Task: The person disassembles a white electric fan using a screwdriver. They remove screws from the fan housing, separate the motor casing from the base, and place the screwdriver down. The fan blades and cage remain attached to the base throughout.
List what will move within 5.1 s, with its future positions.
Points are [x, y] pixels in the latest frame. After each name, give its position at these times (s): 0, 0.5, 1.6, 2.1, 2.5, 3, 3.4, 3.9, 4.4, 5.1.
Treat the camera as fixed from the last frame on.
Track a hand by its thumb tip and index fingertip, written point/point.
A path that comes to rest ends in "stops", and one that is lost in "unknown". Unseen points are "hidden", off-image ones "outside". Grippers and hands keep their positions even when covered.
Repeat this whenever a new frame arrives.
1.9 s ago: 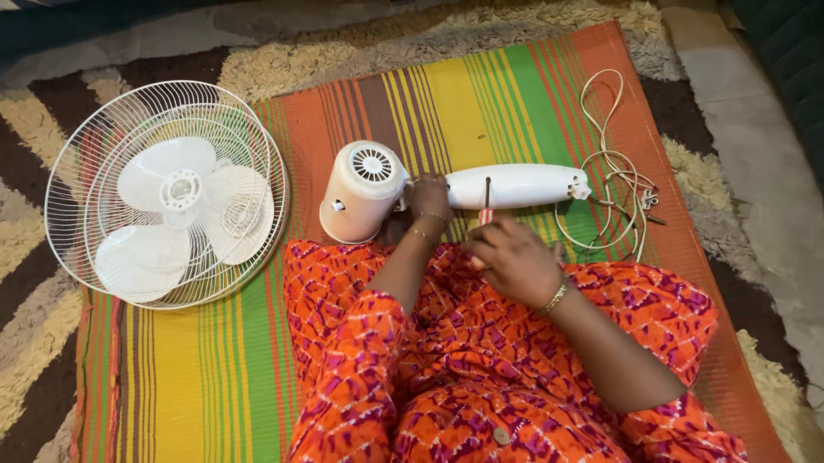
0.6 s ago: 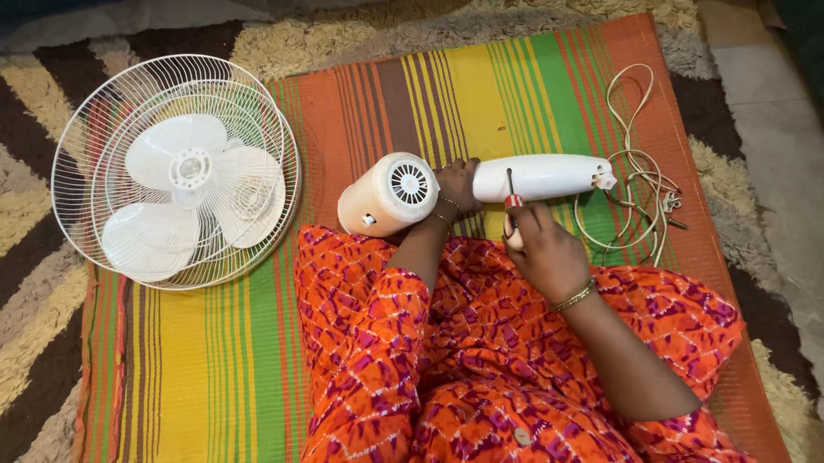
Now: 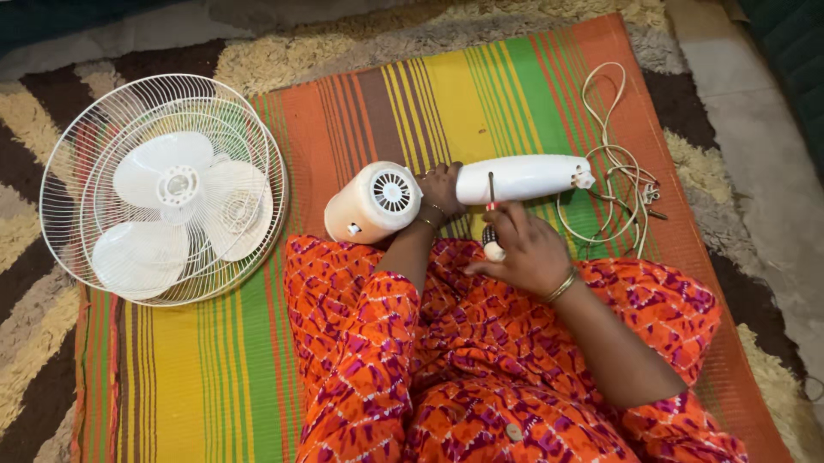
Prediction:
white fan motor and stand body: [470, 184] [469, 185] [468, 183] [470, 185] [472, 187] [468, 185] [465, 180] [464, 181] [457, 187] [466, 150]
screwdriver with red patterned handle: [492, 215] [493, 205] [499, 213] [499, 216] [518, 209] [599, 151] [620, 169] [605, 180] [577, 185] [576, 197]
left hand: [461, 209]/[459, 165] [469, 212]/[457, 169] [465, 210]/[457, 166] [464, 210]/[458, 170] [465, 210]/[459, 171] [465, 207]/[457, 172] [467, 208]/[456, 169] [466, 206]/[455, 165] [449, 213]/[436, 170] [448, 222]/[447, 190]
right hand: [470, 270]/[491, 218] [493, 244]/[480, 225] [469, 253]/[489, 218] [502, 259]/[501, 238] [556, 239]/[516, 219] [666, 154]/[667, 155] [671, 165]/[683, 162] [642, 170]/[655, 171] [606, 167]/[616, 161] [578, 188]/[611, 160]

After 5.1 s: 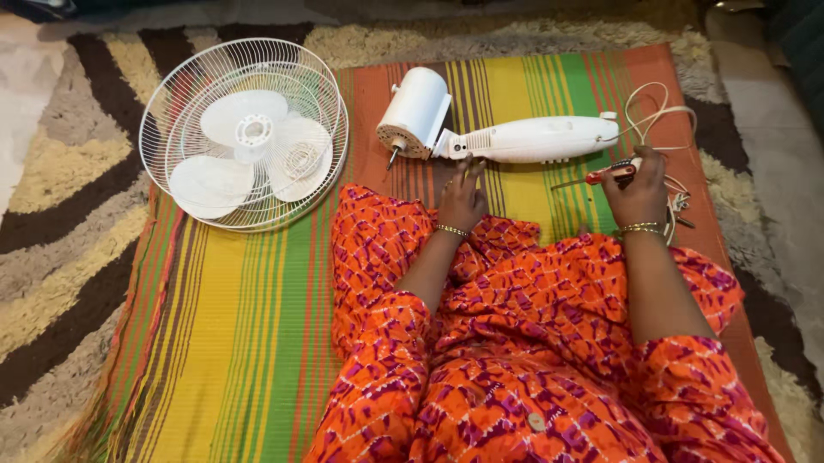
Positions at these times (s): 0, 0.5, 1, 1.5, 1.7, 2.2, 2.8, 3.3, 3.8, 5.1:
white fan motor and stand body: [500, 141] [500, 141] [500, 141] [500, 141] [500, 141] [500, 138] [510, 148] [513, 165] [521, 166] [482, 182]
screwdriver with red patterned handle: [600, 176] [618, 178] [675, 127] [668, 123] [675, 128] [665, 117] [574, 130] [520, 168] [509, 217] [509, 217]
left hand: [478, 194]/[482, 162] [423, 197]/[412, 176] [375, 210]/[351, 214] [421, 204]/[384, 198] [444, 199]/[406, 194] [448, 86]/[425, 84] [379, 95]/[372, 103] [402, 85]/[398, 100] [405, 80]/[396, 103] [365, 137]/[361, 125]
right hand: [604, 175]/[638, 150] [629, 171]/[658, 152] [685, 118]/[736, 92] [673, 111]/[718, 92] [689, 119]/[740, 104] [706, 123]/[694, 119] [618, 133]/[626, 123] [553, 156]/[548, 150] [541, 162]/[546, 159] [489, 193]/[491, 152]

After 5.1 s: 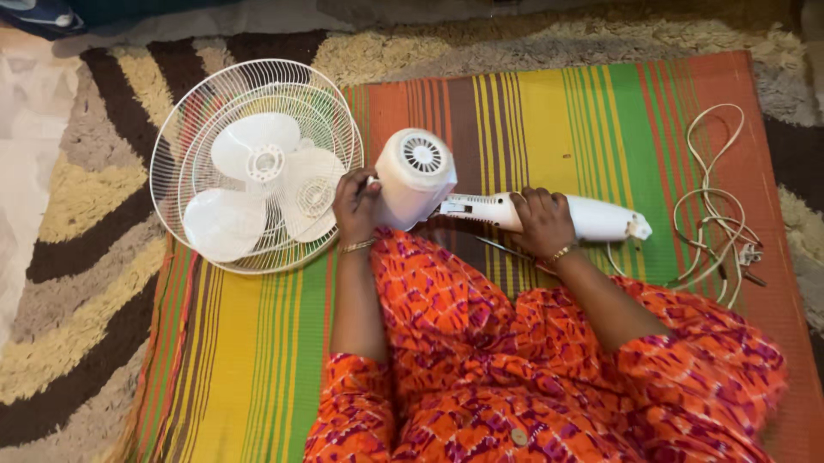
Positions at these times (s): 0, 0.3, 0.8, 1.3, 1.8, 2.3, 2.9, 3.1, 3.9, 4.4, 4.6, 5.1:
white fan motor and stand body: [505, 211] [503, 214] [507, 219] [512, 210] [510, 203] [516, 207] [512, 205] [511, 203] [532, 208] stops
screwdriver with red patterned handle: [525, 256] [525, 256] [525, 256] [525, 256] [525, 256] [525, 256] [536, 260] [547, 239] [555, 222] [546, 205] [539, 205] [539, 210]
left hand: [376, 186]/[372, 174] [373, 218]/[373, 204] [394, 239]/[384, 228] [389, 230]/[382, 220] [401, 214]/[402, 200] [512, 231]/[502, 176] [506, 224]/[489, 190] [507, 223]/[488, 189] [538, 240]/[527, 183] [538, 236]/[527, 180] [535, 231]/[526, 184] [530, 227]/[528, 182]
right hand: [511, 235]/[514, 194] [514, 233]/[511, 198] [514, 241]/[525, 189] [541, 230]/[570, 181] [546, 232]/[569, 184] [554, 234]/[577, 189] [544, 274]/[561, 266] [562, 250]/[576, 238] [559, 238]/[573, 229] [543, 218]/[561, 210] [536, 219]/[557, 209] [526, 224]/[542, 208]

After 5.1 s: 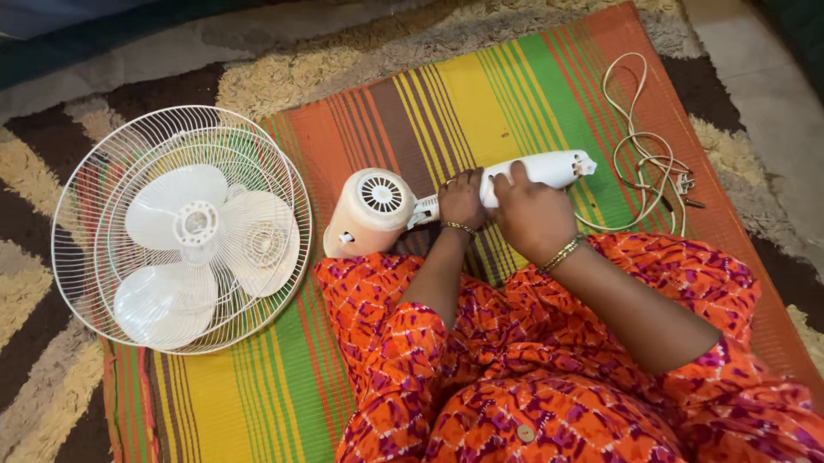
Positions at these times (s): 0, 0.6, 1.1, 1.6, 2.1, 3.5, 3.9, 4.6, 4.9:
screwdriver with red patterned handle: [504, 195] [505, 201] [506, 205] [508, 204] [506, 204] [530, 214] [549, 214] [686, 167] [702, 162]
left hand: [493, 211]/[478, 168] [500, 220]/[474, 172] [501, 213]/[476, 170] [486, 206]/[478, 169] [494, 209]/[475, 171] [487, 216]/[479, 172] [489, 217]/[481, 172] [514, 216]/[508, 167] [512, 218]/[503, 171]
right hand: [494, 212]/[506, 191] [506, 227]/[529, 204] [518, 247]/[527, 205] [524, 246]/[498, 220] [521, 247]/[502, 222] [551, 244]/[534, 233] [571, 248]/[554, 233] [717, 181]/[724, 169] [717, 175]/[745, 165]

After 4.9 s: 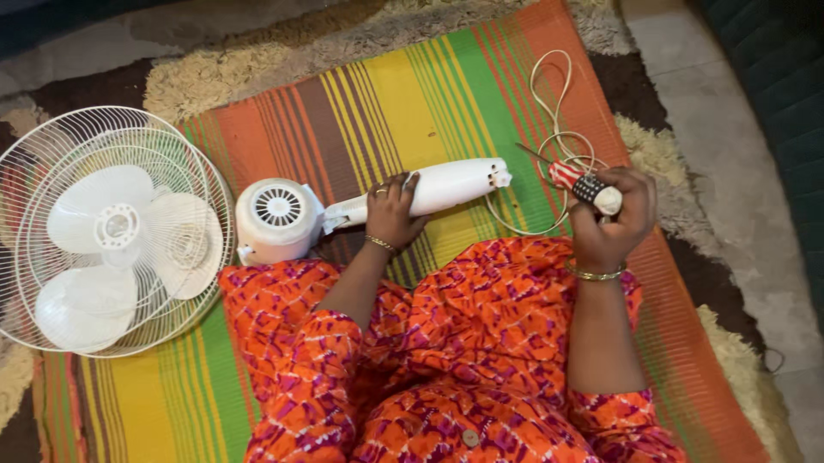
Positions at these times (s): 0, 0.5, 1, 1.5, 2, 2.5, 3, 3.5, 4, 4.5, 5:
screwdriver with red patterned handle: [568, 176] [564, 204] [536, 196] [520, 203] [512, 204] [514, 200] [521, 198] [511, 197] [509, 198] [519, 187] [516, 188]
left hand: [427, 220]/[415, 174] [430, 214]/[409, 167] [430, 213]/[410, 167] [431, 215]/[412, 167] [430, 213]/[413, 167] [431, 214]/[413, 167] [431, 212]/[413, 168] [430, 207]/[414, 164] [434, 207]/[416, 163] [434, 203]/[416, 161] [433, 212]/[420, 165]
right hand: [582, 189]/[602, 181] [588, 216]/[598, 202] [555, 206]/[561, 190] [536, 216]/[532, 201] [522, 218]/[523, 207] [527, 216]/[533, 202] [519, 202]/[557, 198] [528, 227]/[515, 215] [526, 235]/[510, 229] [532, 204]/[525, 191] [512, 185]/[545, 163]

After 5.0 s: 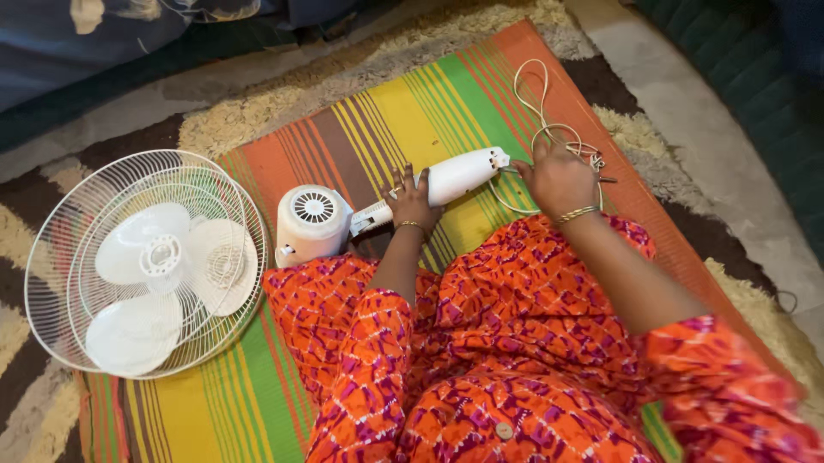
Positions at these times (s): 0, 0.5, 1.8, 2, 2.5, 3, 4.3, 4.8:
screwdriver with red patterned handle: [519, 171] [519, 189] [529, 184] [524, 183] [523, 184] [530, 178] [512, 174] [524, 175]
left hand: [443, 213]/[425, 171] [434, 212]/[420, 168] [435, 212]/[421, 169] [430, 206]/[420, 170] [434, 218]/[420, 166] [436, 216]/[420, 168] [461, 179]/[458, 143] [464, 189]/[454, 146]
right hand: [516, 168]/[542, 145] [522, 217]/[528, 186] [537, 197]/[527, 192] [532, 206]/[522, 197] [511, 201]/[539, 176] [541, 195]/[534, 197] [509, 174]/[529, 177] [528, 181]/[564, 169]

